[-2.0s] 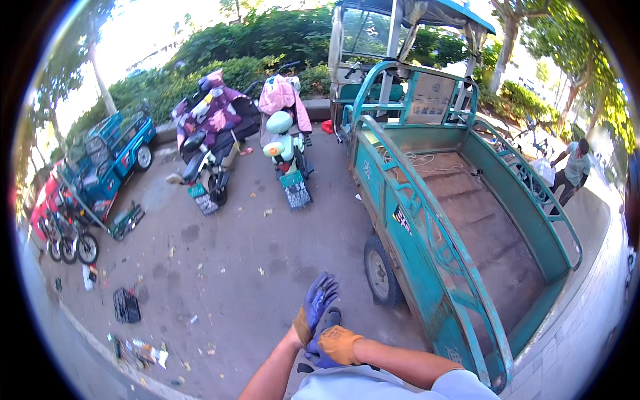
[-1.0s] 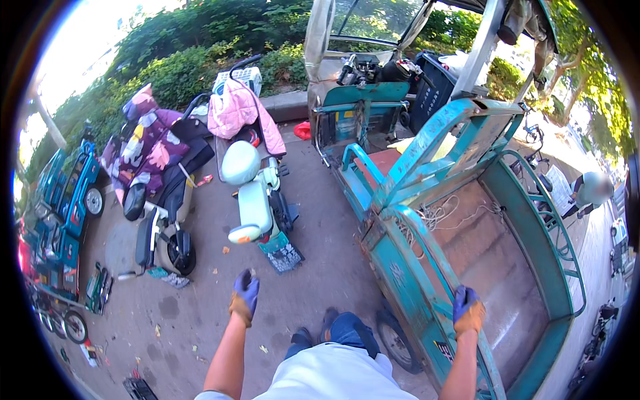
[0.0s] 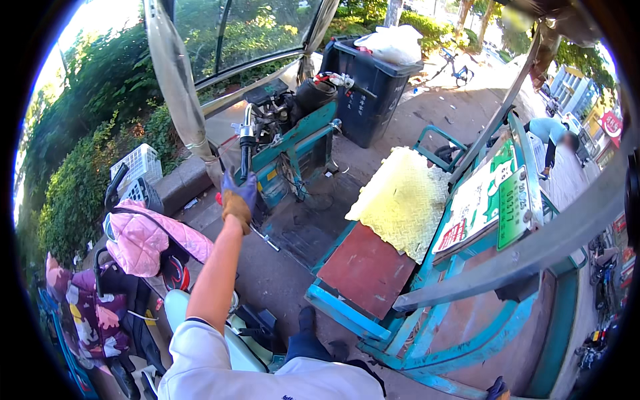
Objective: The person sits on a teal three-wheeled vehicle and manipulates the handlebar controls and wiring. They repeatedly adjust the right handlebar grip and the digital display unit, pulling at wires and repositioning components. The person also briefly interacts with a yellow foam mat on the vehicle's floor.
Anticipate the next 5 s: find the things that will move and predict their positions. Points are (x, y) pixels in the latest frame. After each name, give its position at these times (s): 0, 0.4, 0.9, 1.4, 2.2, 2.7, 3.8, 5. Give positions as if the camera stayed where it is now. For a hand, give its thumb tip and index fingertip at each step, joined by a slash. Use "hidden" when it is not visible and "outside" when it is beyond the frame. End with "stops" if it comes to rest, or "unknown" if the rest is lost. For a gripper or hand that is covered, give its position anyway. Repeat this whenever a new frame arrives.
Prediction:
chrome tricycle handlebar with digital display: (280, 110) (277, 106) (274, 107) (274, 106) (275, 106) (274, 102) (275, 88) (274, 119)
left hand: (252, 175)/(231, 168) (248, 165)/(241, 160) (254, 159)/(252, 162) (255, 162)/(253, 163) (260, 168)/(259, 170) (262, 168)/(259, 169) (249, 179)/(253, 182) (261, 183)/(266, 185)
right hand: (499, 378)/(493, 388) (497, 379)/(488, 389) (458, 378)/(453, 370) (437, 322)/(431, 323) (423, 309)/(417, 313) (412, 300)/(407, 308) (353, 304)/(343, 316) (350, 92)/(353, 83)

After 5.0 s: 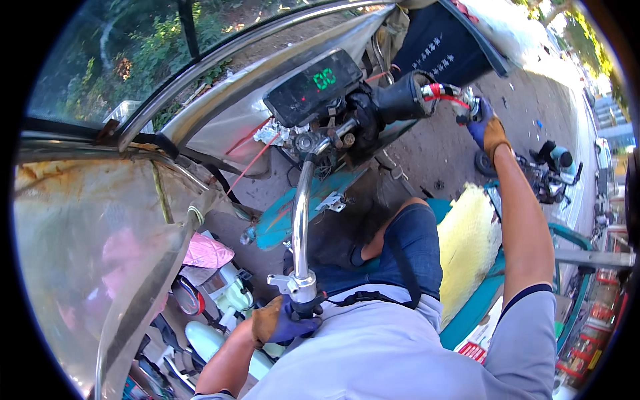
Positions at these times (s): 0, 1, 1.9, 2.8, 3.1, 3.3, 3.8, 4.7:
chrome tricycle handlebar with digital display: (332, 138) (345, 130) (342, 129) (346, 132) (355, 130) (357, 129) (356, 128) (328, 136)
left hand: (320, 324)/(321, 303) (268, 300)/(249, 300) (282, 291)/(266, 296) (263, 290)/(247, 291) (264, 292)/(251, 291) (260, 298)/(247, 296) (266, 300)/(255, 300) (295, 283)/(277, 282)
right hand: (465, 117)/(472, 99) (457, 128)/(452, 118) (461, 120)/(461, 110) (455, 119)/(454, 100) (456, 128)/(476, 96) (453, 121)/(474, 94) (458, 115)/(476, 98) (463, 107)/(465, 87)

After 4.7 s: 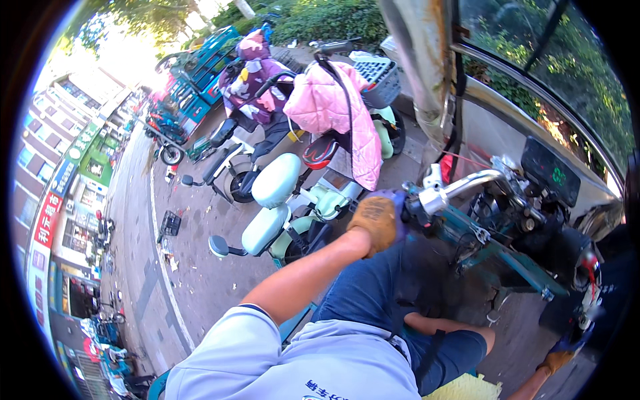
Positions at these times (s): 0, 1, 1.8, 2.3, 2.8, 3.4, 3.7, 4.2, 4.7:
chrome tricycle handlebar with digital display: (528, 205) (533, 198) (531, 201) (538, 211) stops
left hand: (407, 219)/(401, 205) (413, 220)/(414, 211) (409, 223)/(412, 213) (401, 207)/(392, 197) (393, 205)/(384, 191) (403, 212)/(392, 202) (401, 211)/(388, 200) (399, 211)/(389, 200) (392, 218)/(386, 203)
right hand: (575, 330)/(591, 319) (573, 317)/(594, 310) (574, 311)/(596, 302) (572, 320)/(596, 322) (563, 330)/(565, 327) (569, 331)/(580, 326) (566, 324)/(593, 317) (575, 316)/(591, 316) (573, 321)/(590, 320)

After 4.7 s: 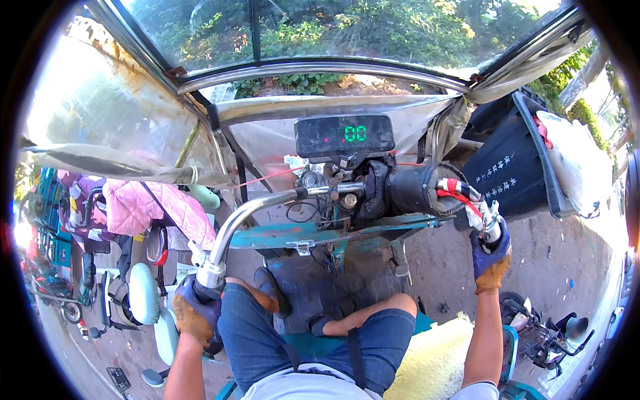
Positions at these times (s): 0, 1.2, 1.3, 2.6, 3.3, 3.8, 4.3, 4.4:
left hand: (216, 290)/(202, 282) (216, 303)/(195, 285) (217, 305)/(193, 284) (206, 270)/(200, 258) stops

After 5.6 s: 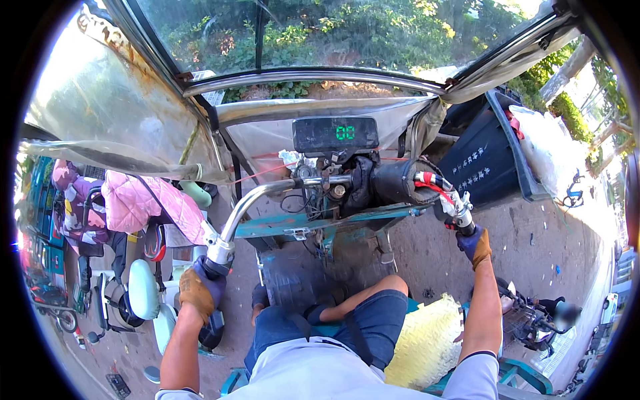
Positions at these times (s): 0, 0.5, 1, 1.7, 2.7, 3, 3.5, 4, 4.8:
chrome tricycle handlebar with digital display: (338, 180) (340, 183) (338, 177) (336, 176) (337, 176) (336, 176) (336, 176) (323, 173) (334, 173)
left hand: (224, 271)/(213, 266) (222, 277)/(214, 267) (221, 260)/(212, 259) (211, 250)/(206, 242) (216, 256)/(206, 247) (215, 257)/(203, 247) (204, 258)/(195, 247) (201, 260)/(183, 246) (206, 258)/(192, 246)
right hand: (458, 233)/(459, 233) (461, 235)/(463, 233) (459, 228)/(464, 221) (454, 234)/(454, 231) (462, 231)/(460, 228) (463, 232)/(462, 230) (454, 233)/(455, 227) (440, 242)/(445, 228) (287, 235)/(291, 209)

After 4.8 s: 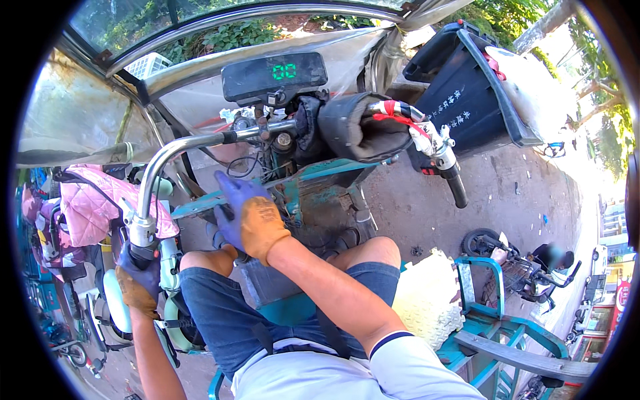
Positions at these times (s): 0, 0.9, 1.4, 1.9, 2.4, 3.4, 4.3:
chrome tricycle handlebar with digital display: (281, 127) (266, 130) (307, 119) stops
black handlebar muff: (355, 127) (344, 135) (318, 139) (349, 128) (356, 122) (358, 122) (352, 124)
left hand: (150, 251)/(134, 241) (143, 259)/(117, 233) (354, 142)/(354, 100) (382, 99)/(372, 123) (387, 98)/(371, 118) (365, 91)/(348, 101) (348, 77)/(340, 98)
right hand: (225, 205)/(224, 173) (315, 173)/(327, 176) (294, 189)/(299, 182) (323, 194)/(316, 180) (341, 175)/(325, 162) (356, 146)/(337, 129) (355, 150)/(341, 134)

